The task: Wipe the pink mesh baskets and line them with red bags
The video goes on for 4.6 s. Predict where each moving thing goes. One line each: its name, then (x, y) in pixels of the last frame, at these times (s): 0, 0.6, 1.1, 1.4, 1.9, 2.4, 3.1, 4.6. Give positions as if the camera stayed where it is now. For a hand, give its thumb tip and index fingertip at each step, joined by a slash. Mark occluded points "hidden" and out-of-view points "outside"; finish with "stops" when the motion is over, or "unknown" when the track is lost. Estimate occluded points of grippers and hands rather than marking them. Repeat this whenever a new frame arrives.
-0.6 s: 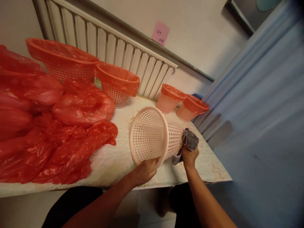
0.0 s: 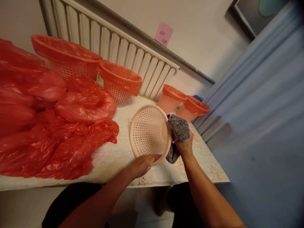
pink mesh basket: (154, 134) (155, 138) (157, 136) (157, 136) (155, 136) (155, 138) (156, 138) (171, 146)
gray cleaning cloth: (178, 132) (180, 140) (186, 148) (176, 147) (175, 128) (178, 129) (184, 149) (184, 144)
left hand: (152, 165)/(165, 158) (156, 170)/(169, 162) (155, 168)/(167, 159) (157, 168)/(167, 157) (154, 169)/(166, 161) (157, 170)/(165, 165) (156, 170)/(166, 164) (181, 157)/(178, 147)
right hand: (174, 129)/(174, 129) (177, 136)/(178, 133) (183, 147)/(183, 147) (174, 145)/(174, 143) (174, 126)/(173, 126) (178, 127)/(177, 126) (182, 147)/(183, 146) (185, 144)/(183, 143)

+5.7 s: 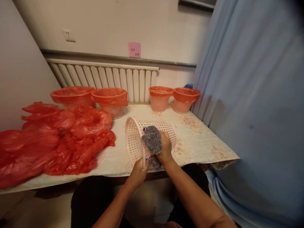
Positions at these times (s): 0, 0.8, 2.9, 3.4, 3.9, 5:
gray cleaning cloth: (152, 142) (164, 155) (181, 154) (159, 151) (161, 129) (143, 145)
left hand: (150, 160)/(153, 158) (151, 167)/(158, 160) (156, 156)/(159, 150) (159, 169)/(161, 156) (148, 173)/(157, 158) (148, 162)/(151, 158)
right hand: (154, 139)/(151, 136) (163, 154)/(164, 149) (178, 149)/(179, 142) (158, 152)/(158, 144) (166, 130)/(164, 129) (146, 142)/(143, 137)

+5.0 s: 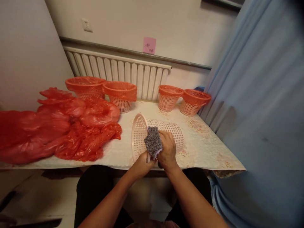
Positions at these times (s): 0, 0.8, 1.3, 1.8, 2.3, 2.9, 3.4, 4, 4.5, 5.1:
gray cleaning cloth: (153, 142) (176, 140) (151, 134) (155, 132) (181, 132) (148, 149) (149, 143) (161, 133) (185, 137) (161, 148)
left hand: (155, 160)/(158, 156) (154, 163)/(161, 156) (148, 170)/(159, 164) (155, 153)/(157, 144) (152, 158)/(156, 148) (151, 159)/(156, 154) (152, 162)/(156, 157) (151, 157)/(155, 147) (150, 160)/(155, 150) (153, 158)/(157, 151)
right hand: (156, 140)/(153, 134) (179, 142)/(177, 138) (155, 133)/(151, 129) (159, 131)/(156, 129) (185, 134)/(183, 131) (152, 146)/(149, 139) (152, 139)/(151, 136) (164, 131)/(162, 132) (187, 135)/(187, 134) (163, 151)/(163, 143)

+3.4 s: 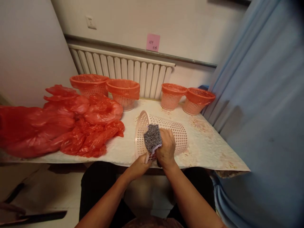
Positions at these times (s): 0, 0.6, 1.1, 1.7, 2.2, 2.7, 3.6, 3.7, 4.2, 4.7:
pink mesh basket: (160, 135) (160, 136) (158, 135) (159, 133) (159, 135) (159, 135) (162, 133) (161, 133) (162, 131) (163, 128)
gray cleaning cloth: (152, 139) (164, 130) (188, 135) (164, 145) (156, 138) (153, 132) (158, 132) (167, 129) (178, 139) (149, 134)
left hand: (155, 159)/(159, 154) (154, 154)/(158, 144) (153, 157)/(158, 147) (156, 154)/(160, 148) (155, 160)/(161, 156) (157, 156)/(158, 146) (151, 148)/(152, 141) (151, 147)/(152, 141) (151, 145)/(152, 140) (154, 145)/(155, 143)
right hand: (156, 136)/(154, 133) (167, 128)/(166, 129) (191, 133)/(191, 132) (166, 148)/(166, 140) (161, 135)/(157, 128) (156, 137)/(154, 126) (164, 134)/(161, 129) (171, 131)/(169, 126) (179, 140)/(178, 137) (155, 137)/(151, 124)

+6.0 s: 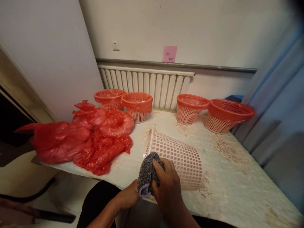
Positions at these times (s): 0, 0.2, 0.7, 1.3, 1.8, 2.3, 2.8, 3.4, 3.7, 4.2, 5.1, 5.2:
pink mesh basket: (173, 161) (171, 161) (167, 165) (166, 167) (166, 166) (164, 167) (161, 165) (166, 165) (165, 165) (165, 168) (169, 164) (169, 165)
gray cleaning cloth: (149, 173) (149, 174) (147, 175) (156, 155) (149, 177) (156, 157) (188, 159) (155, 175) (157, 151) (161, 155) (157, 156) (157, 158)
left hand: (151, 191)/(156, 187) (152, 192)/(156, 188) (152, 186)/(157, 186) (150, 190)/(156, 178) (151, 182)/(157, 174) (150, 191)/(157, 178) (151, 183)/(157, 170) (153, 183)/(158, 175) (150, 184)/(156, 172) (155, 181)/(159, 164) (155, 186)/(160, 176) (156, 185)/(160, 174)
right hand: (159, 179)/(152, 160) (159, 180)/(152, 161) (157, 181)/(151, 163) (161, 157)/(160, 152) (154, 185)/(153, 173) (159, 157)/(159, 152) (190, 156)/(190, 155) (160, 174)/(159, 167) (160, 151)/(159, 145) (167, 158)/(166, 152) (162, 158)/(160, 147) (161, 159)/(160, 148)

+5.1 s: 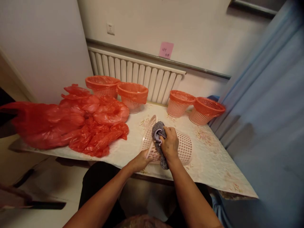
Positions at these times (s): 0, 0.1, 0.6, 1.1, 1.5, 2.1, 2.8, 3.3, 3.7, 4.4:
pink mesh basket: (167, 142) (168, 143) (165, 142) (168, 143) (167, 143) (166, 143) (163, 137) (164, 140) stops
gray cleaning cloth: (159, 136) (159, 137) (186, 143) (162, 146) (159, 144) (161, 140) (164, 149) (160, 139) (188, 145) (158, 139)
left hand: (156, 158)/(159, 152) (157, 157)/(160, 150) (158, 154)/(162, 144) (161, 156)/(163, 150) (162, 154)/(164, 146) (162, 154)/(164, 142) (159, 155)/(164, 148) (163, 152)/(165, 143) (160, 154)/(164, 143) (159, 158)/(161, 151)
right hand: (163, 137)/(162, 128) (163, 138)/(162, 129) (187, 142)/(187, 140) (167, 145)/(165, 139) (163, 145)/(161, 137) (165, 140)/(163, 135) (168, 148)/(166, 144) (164, 140)/(162, 134) (191, 143)/(191, 142) (163, 141)/(161, 132)

